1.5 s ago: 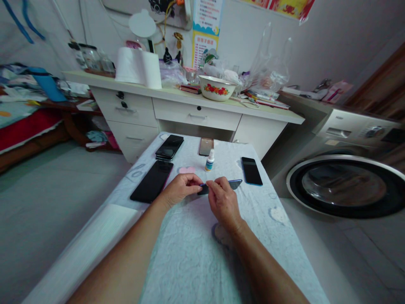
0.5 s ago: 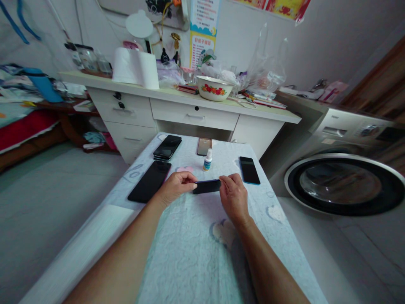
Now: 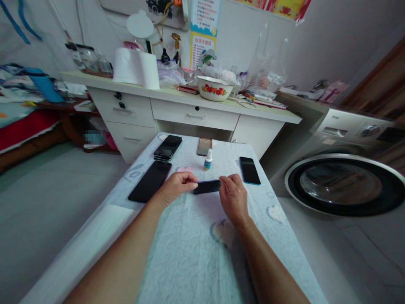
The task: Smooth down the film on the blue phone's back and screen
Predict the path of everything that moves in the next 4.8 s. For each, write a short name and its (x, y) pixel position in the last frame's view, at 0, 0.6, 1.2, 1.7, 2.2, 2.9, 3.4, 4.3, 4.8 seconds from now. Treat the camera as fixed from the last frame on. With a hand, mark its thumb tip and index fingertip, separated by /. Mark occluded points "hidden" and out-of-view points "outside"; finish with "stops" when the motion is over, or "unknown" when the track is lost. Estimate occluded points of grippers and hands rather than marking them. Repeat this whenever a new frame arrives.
right hand: (225, 183)/(218, 178) (217, 186)/(211, 180) (208, 188)/(202, 184) (203, 192)/(195, 186) (210, 187)/(204, 182) (205, 190)/(198, 186) (219, 185)/(213, 181) (225, 183)/(220, 180) (225, 182)/(220, 180)

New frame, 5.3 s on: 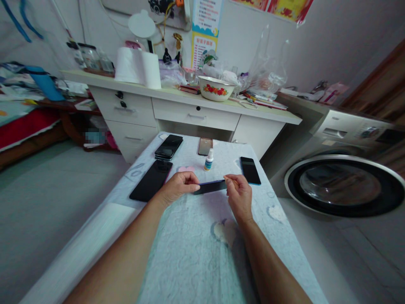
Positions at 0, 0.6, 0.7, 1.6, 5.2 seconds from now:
right hand: (229, 180)/(225, 178) (230, 181)/(226, 178) (228, 182)/(222, 179) (235, 179)/(231, 177) (238, 179)/(235, 178)

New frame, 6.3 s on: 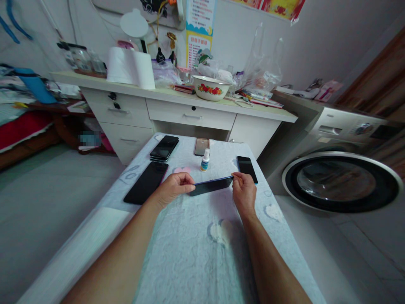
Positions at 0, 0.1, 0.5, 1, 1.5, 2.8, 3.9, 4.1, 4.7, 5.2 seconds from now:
right hand: (237, 178)/(233, 174) (237, 178)/(233, 174) (236, 178)/(231, 174) (229, 181)/(223, 176) (223, 182)/(217, 178) (217, 185)/(210, 181) stops

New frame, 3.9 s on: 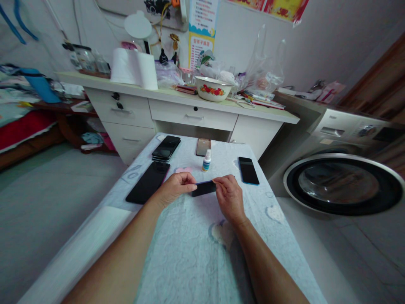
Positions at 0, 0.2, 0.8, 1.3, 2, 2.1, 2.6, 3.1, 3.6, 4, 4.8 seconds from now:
left hand: (197, 187)/(195, 185) (197, 187)/(194, 185) (197, 187)/(194, 185) (197, 187)/(194, 185) (197, 188)/(193, 186) (197, 188)/(194, 186) (196, 189)/(194, 187) (198, 192)/(195, 194) (207, 209)/(201, 187) (207, 214)/(202, 191) (198, 213)/(200, 193)
right hand: (220, 185)/(212, 181) (221, 185)/(214, 180) (221, 186)/(214, 181) (220, 185)/(214, 183) (222, 182)/(219, 179) (221, 183)/(216, 180) (212, 189)/(206, 187) (215, 189)/(209, 188) (230, 180)/(226, 180) (228, 183)/(224, 182) (229, 186)/(225, 186)

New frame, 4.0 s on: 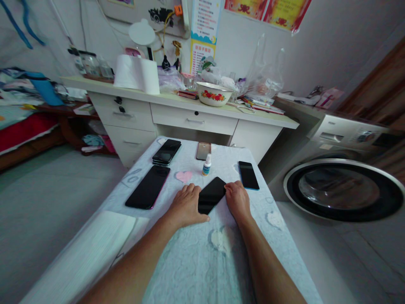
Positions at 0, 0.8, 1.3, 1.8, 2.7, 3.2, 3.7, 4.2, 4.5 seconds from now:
left hand: (207, 219)/(202, 196) (198, 218)/(200, 198) (197, 186)/(197, 191) (195, 185)/(196, 188) (194, 175)/(198, 179) (192, 172)/(196, 173) stops
right hand: (228, 188)/(224, 187) (229, 190)/(225, 191) (218, 197)/(214, 197) (227, 192)/(224, 193) (230, 189)/(226, 190) (227, 186)/(224, 188) (223, 182)/(220, 183) (221, 181)/(217, 183) (217, 182)/(214, 184)

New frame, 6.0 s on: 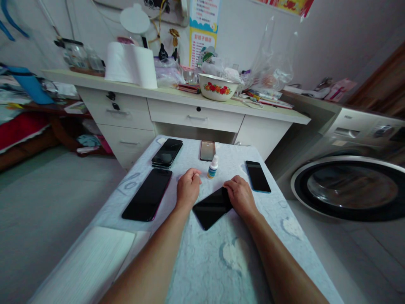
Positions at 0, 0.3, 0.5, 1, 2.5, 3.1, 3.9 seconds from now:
left hand: (197, 175)/(201, 175) (197, 175)/(201, 174) (196, 174)/(201, 174) (206, 185)/(206, 186) (203, 177)/(203, 179) (200, 171)/(201, 180) (198, 170)/(200, 177)
right hand: (227, 185)/(223, 186) (232, 187)/(227, 187) (235, 191)/(231, 191) (231, 186)/(227, 186) (218, 193)/(214, 196) (220, 192)/(216, 194) (211, 198)/(206, 201)

